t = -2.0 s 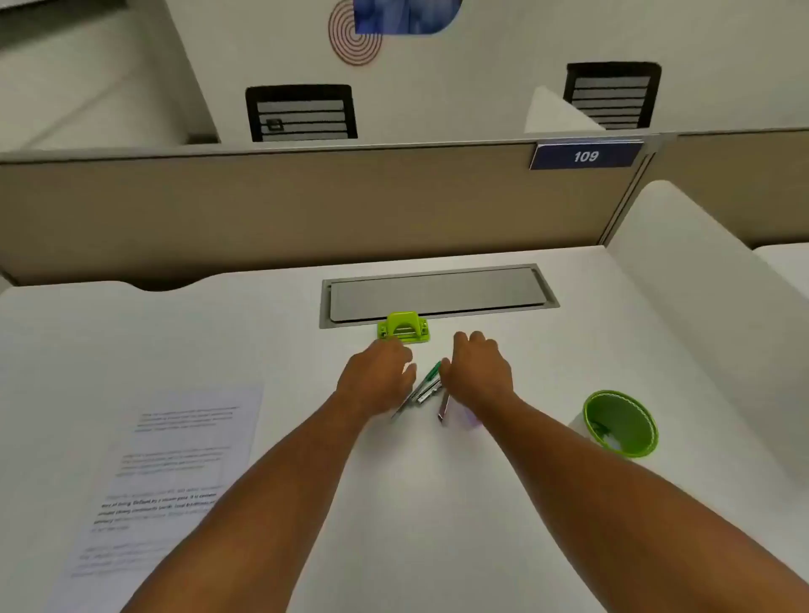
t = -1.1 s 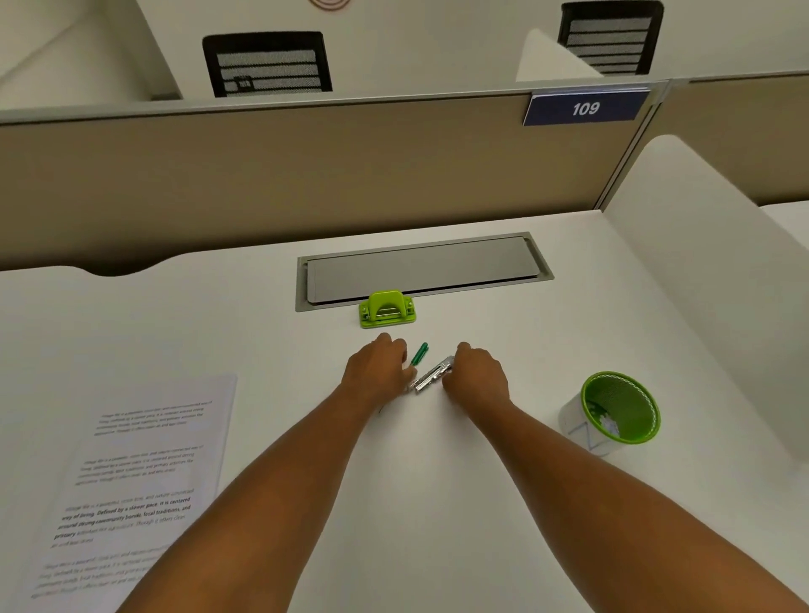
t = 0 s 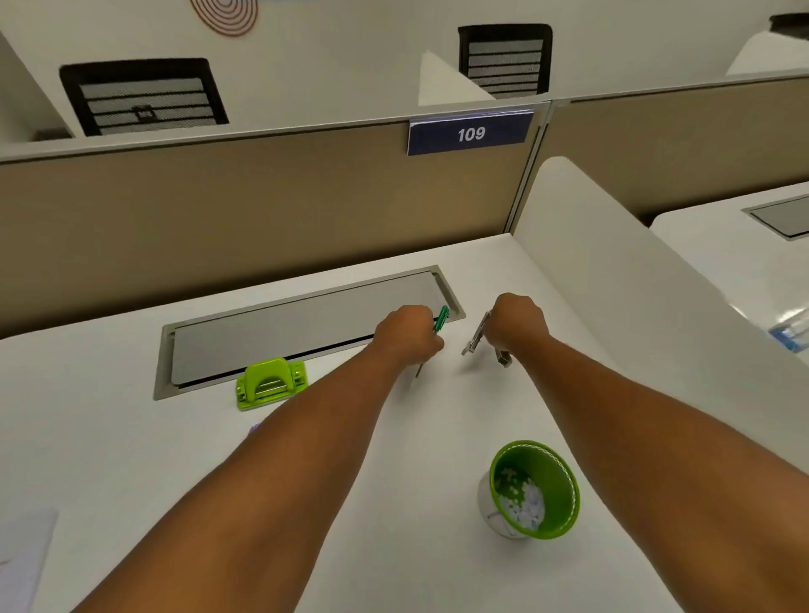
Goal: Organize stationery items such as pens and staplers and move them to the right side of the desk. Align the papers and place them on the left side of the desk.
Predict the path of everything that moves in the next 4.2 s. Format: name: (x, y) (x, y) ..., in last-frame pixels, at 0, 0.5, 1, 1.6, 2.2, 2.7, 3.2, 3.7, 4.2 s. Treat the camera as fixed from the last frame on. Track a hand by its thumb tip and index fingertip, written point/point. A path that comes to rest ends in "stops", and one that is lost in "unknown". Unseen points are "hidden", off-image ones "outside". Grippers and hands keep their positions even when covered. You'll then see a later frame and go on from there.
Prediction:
green-capped pen: (432, 336) (452, 343) stops
purple-capped pen: hidden (250, 447) (250, 447) (236, 459) (297, 443) (452, 377) (447, 382) (451, 365) (451, 365)
small purple stapler: (503, 358) (500, 361) (487, 371) (479, 378) stops
left hand: (436, 338)/(427, 333) (454, 339)/(443, 333) (398, 336)/(394, 335) (239, 446)/(225, 440) (281, 451)/(286, 452) (307, 442)/(312, 424) (305, 445)/(310, 425) (253, 481)/(257, 454) (34, 598)/(39, 561)
right hand: (499, 329)/(500, 328) (490, 332)/(495, 325) (484, 326)/(491, 320) (283, 426)/(287, 427) (294, 420)/(311, 426) (453, 337)/(461, 337) (454, 343)/(454, 343) (307, 435)/(313, 430) (118, 581)/(139, 580)

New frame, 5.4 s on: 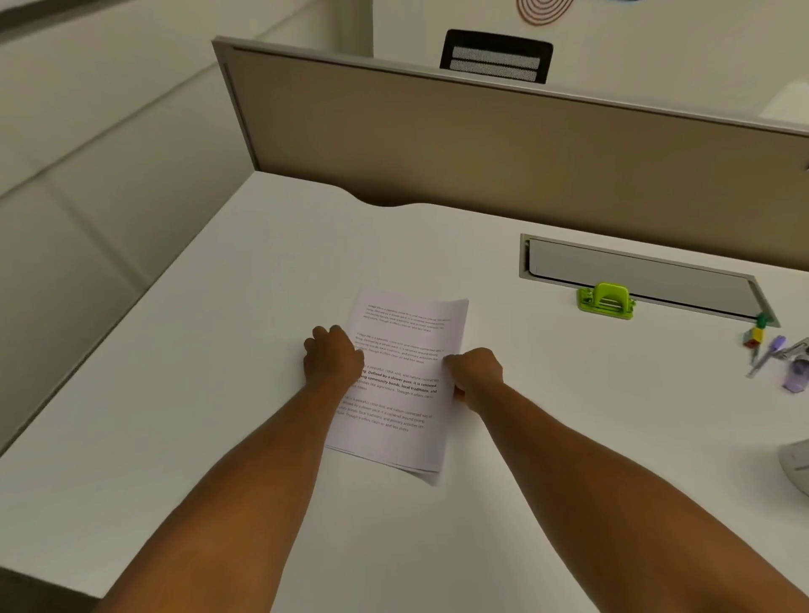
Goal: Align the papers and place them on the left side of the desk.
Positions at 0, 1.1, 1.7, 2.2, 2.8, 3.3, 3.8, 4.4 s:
stack of printed papers: (399, 377) (500, 365) (566, 393) (610, 382) (601, 367) (604, 369) (608, 362) (605, 356)
left hand: (361, 350)/(337, 338) (453, 315)/(457, 320) (550, 327)/(552, 331) (576, 319)/(563, 326) (561, 302)/(555, 305) (567, 302)/(563, 303) (587, 273)/(585, 273) (646, 269)/(627, 273)
right hand: (452, 366)/(451, 370) (566, 375)/(561, 376) (644, 427)/(630, 418) (669, 426)/(674, 412) (648, 404)/(657, 394) (648, 405)/(654, 396) (644, 392)/(649, 385) (642, 387)/(651, 378)

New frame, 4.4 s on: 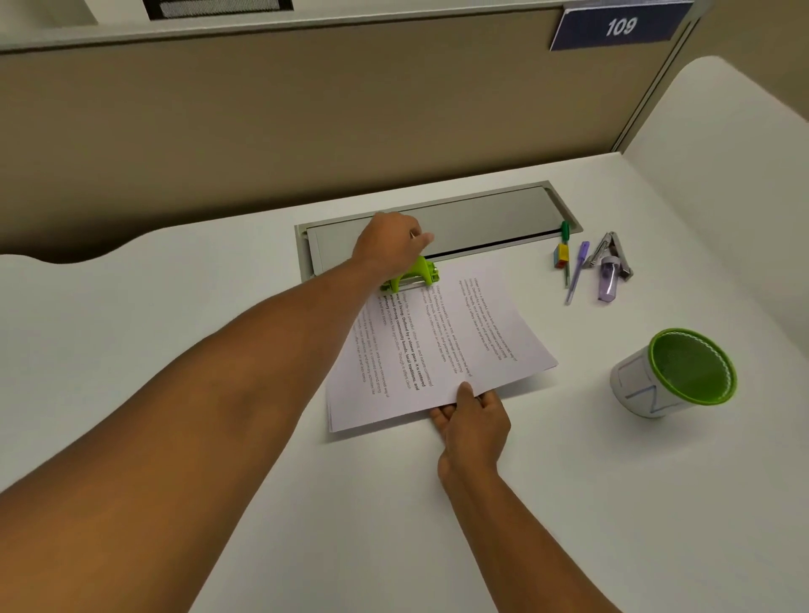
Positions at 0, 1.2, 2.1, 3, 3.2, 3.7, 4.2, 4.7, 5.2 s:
stack of printed papers: (430, 341) (435, 343) (434, 347) (453, 390) (449, 401) (444, 377) (449, 357) (456, 373) (460, 381)
left hand: (430, 229)/(418, 237) (437, 229)/(414, 207) (447, 218)/(429, 200) (430, 240)/(425, 232) (395, 268)/(394, 272) (373, 322)/(378, 324) (354, 355)/(371, 358) (357, 381)/(370, 369) (353, 392)/(361, 367)
right hand: (462, 381)/(467, 369) (465, 382)/(468, 365) (465, 389)/(466, 375) (508, 436)/(509, 419) (512, 446)/(505, 434) (535, 390)/(522, 370) (545, 358)/(532, 352) (555, 357)/(540, 350) (579, 363)/(564, 357)

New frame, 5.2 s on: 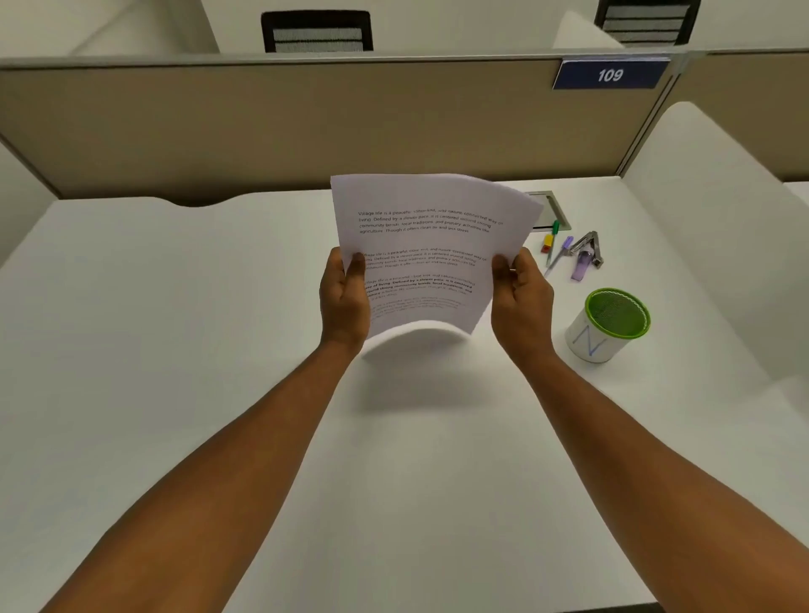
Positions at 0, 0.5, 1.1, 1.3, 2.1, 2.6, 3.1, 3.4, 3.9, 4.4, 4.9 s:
stack of printed papers: (426, 259) (424, 253) (430, 251) (428, 266) (428, 260) (431, 256) (423, 251) (407, 234) (324, 233) (283, 247) (284, 238)
left hand: (362, 253)/(370, 245) (357, 246)/(364, 239) (370, 258)/(375, 244) (380, 267)/(380, 255) (374, 258)/(375, 247) (381, 279)/(377, 262) (372, 285)/(369, 271) (357, 276)/(357, 263) (268, 254)/(272, 250) (227, 253)/(231, 251) (233, 232)/(234, 237)
right hand: (499, 256)/(492, 254) (504, 247)/(498, 244) (504, 259)/(496, 257) (495, 274)/(488, 269) (494, 274)/(488, 266) (489, 288)/(482, 281) (483, 287)/(476, 282) (475, 267)/(469, 262) (383, 243)/(377, 242) (334, 251)/(327, 256) (331, 241)/(331, 248)

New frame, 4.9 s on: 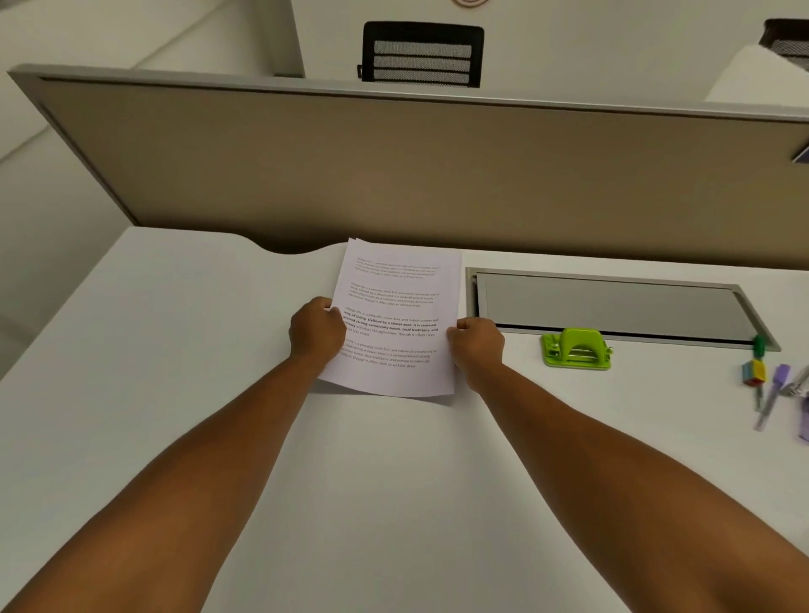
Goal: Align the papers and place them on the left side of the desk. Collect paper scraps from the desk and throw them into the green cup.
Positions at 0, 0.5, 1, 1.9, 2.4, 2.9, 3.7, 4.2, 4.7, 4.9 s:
tiny paper scraps: (618, 530) (618, 530) (618, 530) (618, 530) (618, 530) (618, 530) (618, 530) (657, 509) (657, 518) (657, 521)
left hand: (334, 306)/(332, 307) (329, 305)/(328, 310) (331, 304)/(332, 320) (456, 389)/(451, 375) (553, 486)/(542, 448) (552, 516)/(539, 468) (547, 506)/(539, 464) (560, 508)/(544, 459) (573, 507)/(552, 456) (576, 512)/(553, 459)
right hand: (456, 331)/(451, 337) (460, 326)/(456, 329) (461, 318)/(459, 319) (585, 399)/(571, 395) (654, 540)/(638, 512) (629, 585)/(605, 525) outside/(595, 552) (697, 541)/(689, 474) (633, 534)/(619, 466) (610, 521)/(596, 460)

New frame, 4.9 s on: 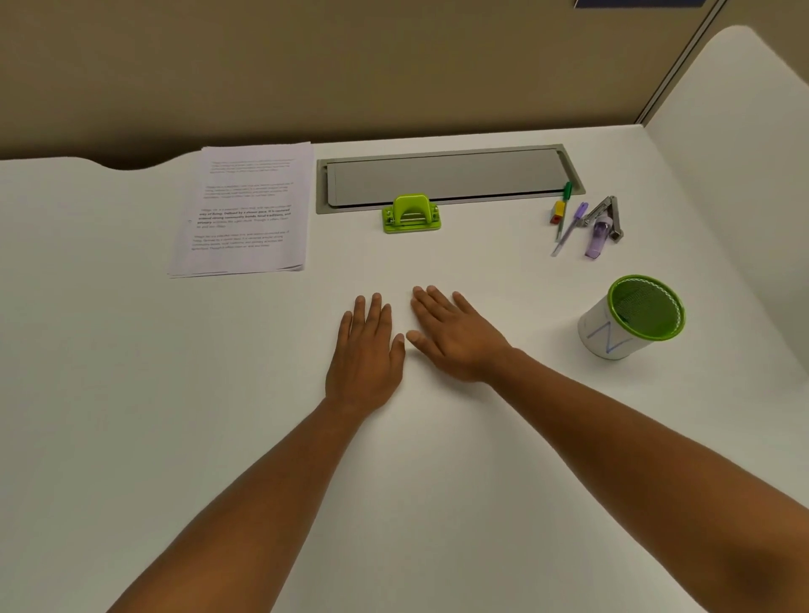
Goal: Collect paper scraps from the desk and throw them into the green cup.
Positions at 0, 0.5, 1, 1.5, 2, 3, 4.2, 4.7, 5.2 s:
tiny paper scraps: (459, 330) (458, 336) (450, 333) (461, 331) (454, 334) (678, 287) hidden hidden hidden
left hand: (397, 335)/(384, 303) (404, 341)/(387, 307) (408, 344)/(391, 309) stops
right hand: (413, 332)/(416, 295) (487, 324)/(479, 313) (446, 331)/(447, 324) (464, 336)/(469, 327) (463, 331)/(464, 335) (666, 277)/(666, 283) (646, 302)/(637, 289) (494, 322)/(488, 318) (452, 330)/(462, 331)

